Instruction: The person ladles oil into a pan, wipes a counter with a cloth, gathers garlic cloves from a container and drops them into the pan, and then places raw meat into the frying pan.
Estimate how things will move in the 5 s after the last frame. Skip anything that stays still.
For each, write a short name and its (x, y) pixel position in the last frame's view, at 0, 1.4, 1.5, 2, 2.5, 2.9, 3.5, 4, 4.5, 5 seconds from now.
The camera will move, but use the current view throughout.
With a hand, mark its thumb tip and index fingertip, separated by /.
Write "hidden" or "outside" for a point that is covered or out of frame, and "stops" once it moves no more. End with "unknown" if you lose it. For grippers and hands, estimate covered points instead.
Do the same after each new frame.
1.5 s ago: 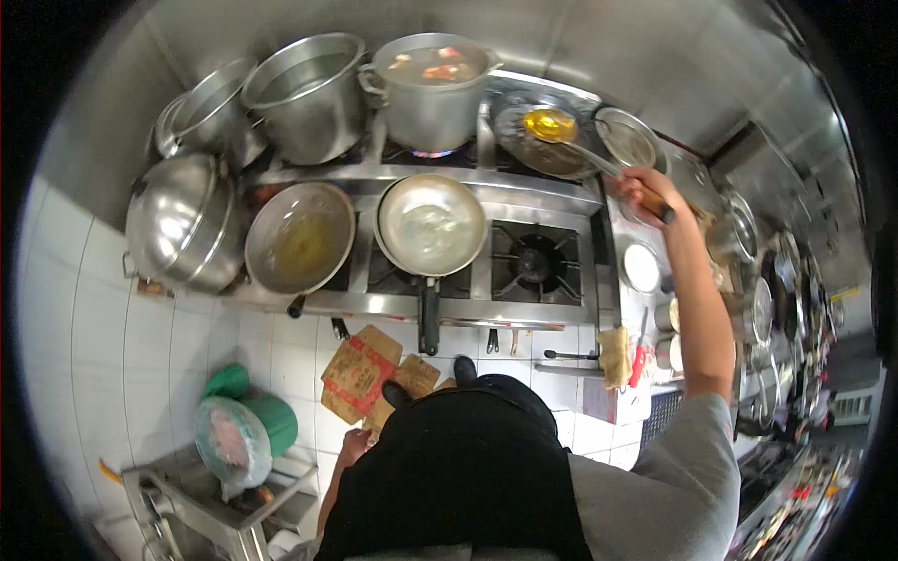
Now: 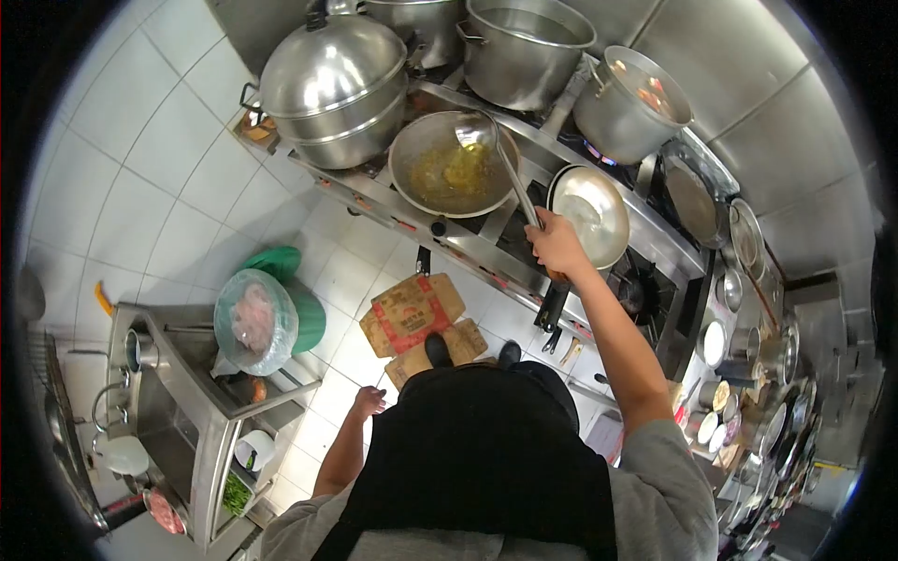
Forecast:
steel ladle with wooden handle: (511, 174) (745, 295) (754, 310) (736, 344) (717, 363) stops
left hand: (381, 391)/(385, 394) (513, 354)/(508, 351) (531, 343)/(526, 340) (517, 383)/(511, 376) (602, 398)/(595, 391) (578, 436)/(577, 433) (561, 434)/(562, 425) (555, 441)/(556, 431) (585, 496)/(585, 489) (581, 445)/(581, 436)
right hand: (532, 229)/(534, 224) (741, 352)/(736, 338) (744, 364)/(740, 348) (710, 380)/(725, 370) (672, 414)/(690, 415) (515, 533)/(521, 540) outside outside outside outside

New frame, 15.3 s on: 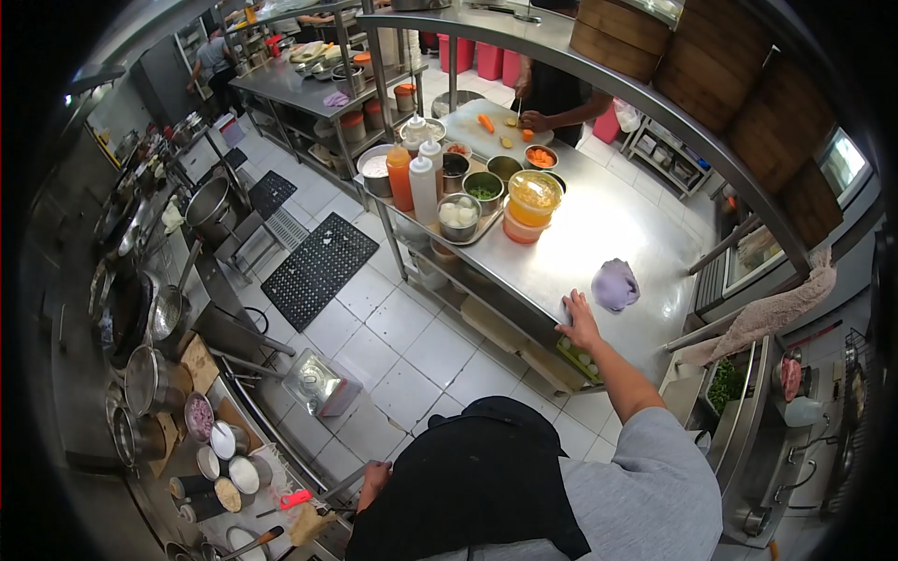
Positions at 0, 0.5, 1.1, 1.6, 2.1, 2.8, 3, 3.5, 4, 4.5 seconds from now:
purple cloth: (616, 285) (616, 285) (616, 285) (616, 285) (624, 258) (634, 352) (648, 361) (543, 287) (594, 280) (599, 286)
left hand: (390, 461)/(389, 472) (389, 461)/(389, 469) (391, 463)/(390, 469) (402, 457)/(400, 463) (455, 477)/(451, 482) (452, 449)/(448, 453) (460, 423)/(457, 427) (456, 485)/(455, 491) (488, 494)/(482, 496) (463, 466)/(462, 470)
right hand: (560, 329)/(566, 299) (560, 329)/(567, 297) (560, 330)/(567, 299) (568, 321)/(573, 297) (612, 272)/(618, 257) (636, 377)/(635, 368) (646, 388)/(645, 378) (541, 308)/(540, 299) (593, 276)/(594, 263) (502, 375)/(493, 368)

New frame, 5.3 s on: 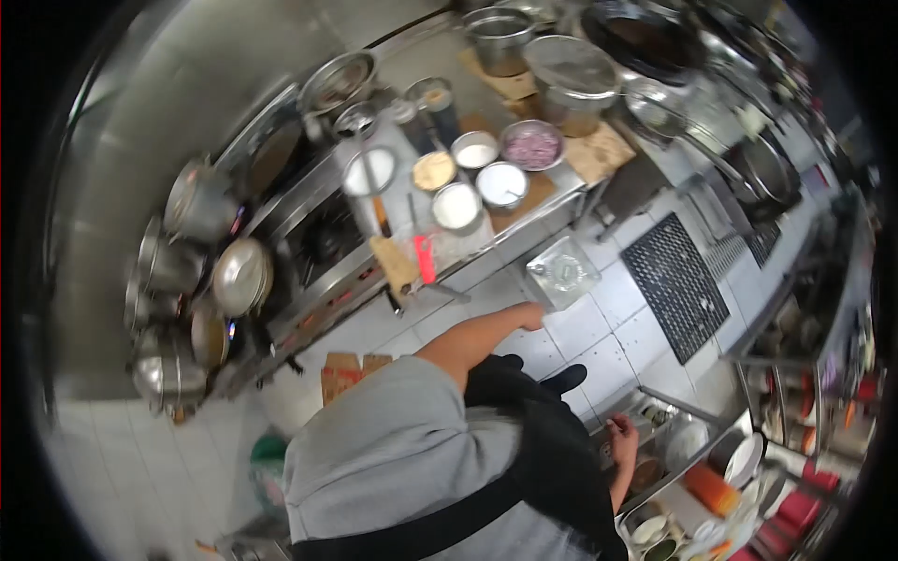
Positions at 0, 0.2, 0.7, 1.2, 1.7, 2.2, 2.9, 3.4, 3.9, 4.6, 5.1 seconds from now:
left hand: (539, 326)/(535, 321) (573, 322)/(566, 318) (652, 292)/(644, 292) (729, 295)/(722, 289) (768, 289)/(763, 287) (761, 296)/(757, 296) (768, 292)/(764, 294) (772, 293)/(768, 295) (786, 285)/(784, 296) (781, 290)/(781, 293) (786, 293)/(783, 299)
right hand: (610, 423)/(614, 415) (677, 374)/(677, 370) (710, 326)/(707, 324) (752, 338)/(750, 343) (798, 295)/(800, 298) (788, 311)/(792, 313) (790, 314)/(795, 314) (791, 317)/(794, 317) (789, 294)/(791, 292) (792, 310)/(796, 312) (793, 313)/(797, 315)

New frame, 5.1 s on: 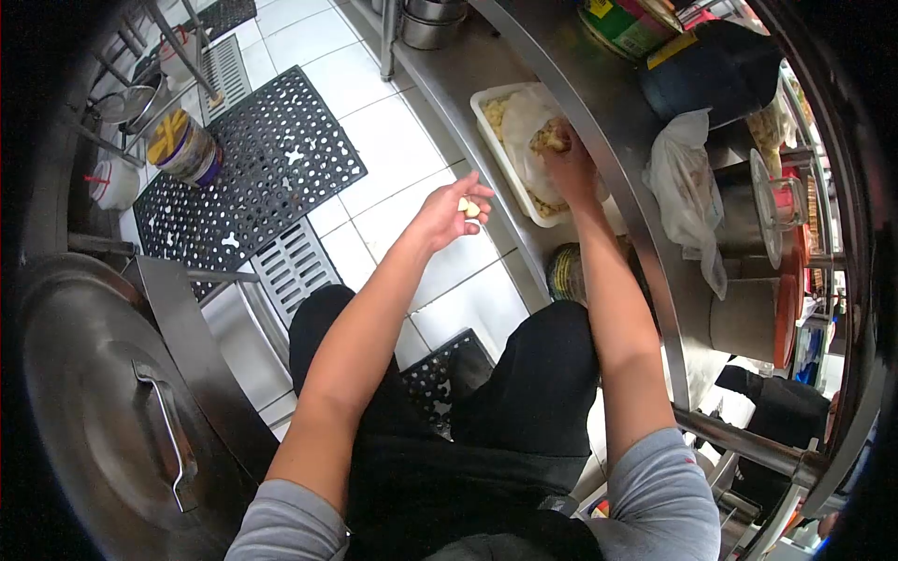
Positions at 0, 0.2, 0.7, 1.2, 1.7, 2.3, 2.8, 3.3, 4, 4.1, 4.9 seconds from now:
handful of peeled garlic cloves: (469, 208) (480, 207) (473, 197) (478, 206) (472, 197) (449, 187) (448, 193) (442, 195) (434, 186) stops
left hand: (475, 174)/(491, 196) (475, 161)/(504, 187) (478, 174)/(491, 182) (489, 187)/(497, 187) (460, 153)/(494, 172) (451, 158)/(461, 168) (455, 166)/(466, 177) (447, 161)/(468, 162) (437, 163)/(447, 160) stops
right hand: (546, 147)/(558, 130) (523, 167)/(528, 151) (553, 129)/(559, 118) (537, 140)/(541, 124) (492, 168)/(493, 152) (565, 134)/(560, 118) (537, 134)/(538, 125) (457, 195)/(452, 170) (530, 132)/(530, 124) stops

